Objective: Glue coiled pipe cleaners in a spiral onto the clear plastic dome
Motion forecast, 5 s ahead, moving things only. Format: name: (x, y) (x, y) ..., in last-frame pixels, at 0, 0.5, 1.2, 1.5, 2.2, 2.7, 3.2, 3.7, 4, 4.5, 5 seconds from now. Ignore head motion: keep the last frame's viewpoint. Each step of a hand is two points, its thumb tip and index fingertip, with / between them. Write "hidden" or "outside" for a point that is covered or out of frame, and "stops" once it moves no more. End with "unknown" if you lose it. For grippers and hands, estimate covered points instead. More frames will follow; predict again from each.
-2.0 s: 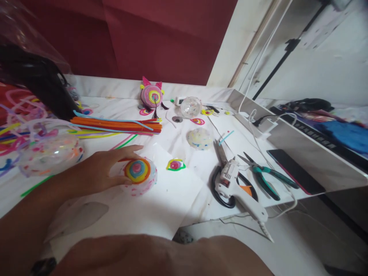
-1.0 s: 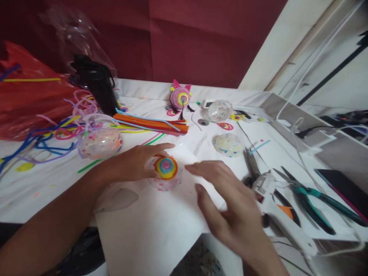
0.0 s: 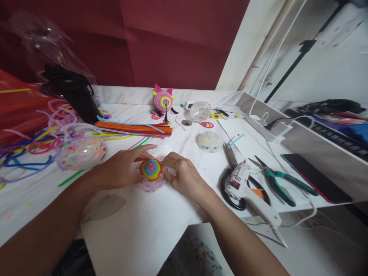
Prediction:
clear plastic dome with rainbow pipe cleaner spiral: (151, 172) (150, 172) (150, 172) (149, 172) (156, 172) (161, 166) stops
white hot glue gun: (242, 185) (242, 185) (242, 185) (242, 185) (242, 185) (238, 180) (268, 193) (216, 191) (210, 190) (208, 189) (208, 193)
left hand: (151, 176)/(156, 148) (147, 175)/(155, 150) (152, 176)/(154, 149) (152, 176)/(153, 149) (158, 176)/(163, 150) (160, 165)/(165, 145) (164, 169)/(169, 149) stops
right hand: (162, 175)/(155, 170) (162, 173)/(154, 169) (160, 173)/(155, 166) (162, 183)/(151, 164) (223, 197)/(219, 180) (256, 204)/(239, 184) (268, 209)/(261, 188) (209, 210)/(197, 205) (203, 202)/(193, 205) (200, 200)/(189, 208) (200, 204)/(191, 217)

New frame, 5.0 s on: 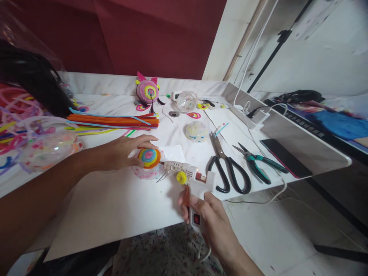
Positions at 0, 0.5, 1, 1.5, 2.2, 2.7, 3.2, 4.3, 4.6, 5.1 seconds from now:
white hot glue gun: (194, 181) (192, 187) (194, 179) (194, 173) (193, 170) (194, 180) (194, 189) (223, 165) (221, 166) (224, 171)
left hand: (151, 162)/(156, 142) (151, 163)/(155, 141) (151, 162)/(155, 142) (150, 163)/(154, 142) (152, 162)/(155, 141) (151, 163)/(155, 141) (153, 161)/(155, 141) (143, 157)/(150, 143) (148, 156)/(150, 147) (151, 161)/(155, 142)
right hand: (187, 192)/(179, 206) (183, 200)/(181, 216) (187, 191)/(178, 205) (187, 184)/(179, 196) (186, 182)/(182, 195) (186, 192)/(177, 206) (188, 203)/(177, 209) (230, 179)/(227, 163) (229, 180)/(227, 166) (170, 169)/(164, 166)

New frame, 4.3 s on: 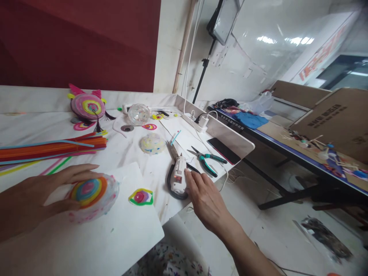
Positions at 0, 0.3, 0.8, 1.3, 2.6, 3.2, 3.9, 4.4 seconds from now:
white hot glue gun: (180, 175) (179, 176) (178, 183) stops
left hand: (85, 195)/(96, 172) (90, 192)/(97, 177) (92, 200)/(102, 170) (92, 198)/(105, 170) (90, 198)/(103, 168) (92, 197)/(103, 167) (89, 199)/(104, 173) (88, 200)/(102, 174)
right hand: (188, 186)/(183, 172) (188, 187)/(184, 174) (118, 202)/(111, 200) (108, 191)/(109, 192) (112, 186)/(105, 189) (114, 186)/(105, 189) (112, 186)/(106, 193) (113, 188)/(107, 194)

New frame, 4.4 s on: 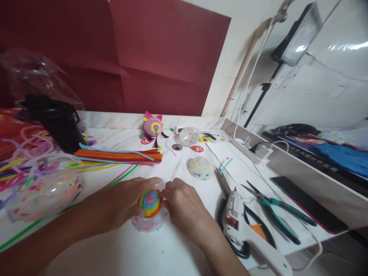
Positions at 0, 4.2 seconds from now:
right hand: (167, 201)/(160, 204) (164, 197)/(155, 193)

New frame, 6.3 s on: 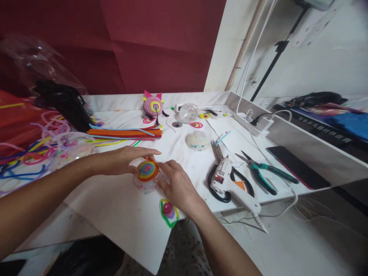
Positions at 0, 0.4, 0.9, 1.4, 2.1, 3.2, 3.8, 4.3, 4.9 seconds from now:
clear plastic dome with rainbow pipe cleaner spiral: (147, 173) (147, 174) (147, 174) (144, 177) (145, 178) (146, 181) stops
white hot glue gun: (227, 180) (227, 180) (227, 180) (227, 180) (227, 180) (227, 180) (227, 180) (225, 179) (264, 190)
white paper sheet: (131, 213) (135, 215) (137, 218) (118, 214) (125, 218) (142, 211) stops
green-edged pipe cleaner eye: (168, 211) (168, 211) (168, 211) (137, 230) (137, 230) (118, 229) (109, 221) stops
left hand: (143, 171)/(158, 156) (141, 171)/(149, 165) (148, 175)/(142, 161) (140, 178)/(144, 161) (148, 179)/(142, 163) (149, 182)/(149, 162) stops
right hand: (157, 180)/(153, 166) (156, 177)/(153, 167) (155, 181)/(152, 171) (149, 198)/(150, 181) (161, 184)/(153, 168) (159, 180)/(157, 173) (175, 187)/(171, 179) (239, 197)/(229, 184) (248, 206)/(244, 191)

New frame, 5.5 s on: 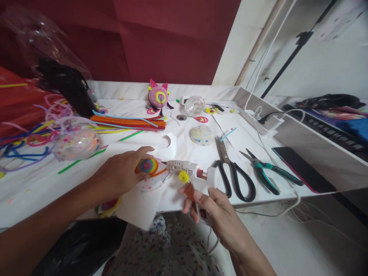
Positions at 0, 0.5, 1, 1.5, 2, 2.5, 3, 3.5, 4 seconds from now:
white hot glue gun: (197, 178) (194, 176) (195, 178) (194, 186) (194, 187) (194, 182) (191, 172) (192, 173) (194, 184)
right hand: (190, 187)/(181, 197) (189, 186)/(179, 200) (189, 189)/(183, 207) (188, 197)/(186, 217) (187, 198)/(185, 219) (189, 194)/(188, 214) (185, 184)/(182, 199) (187, 184)/(185, 200) (188, 196)/(186, 216)

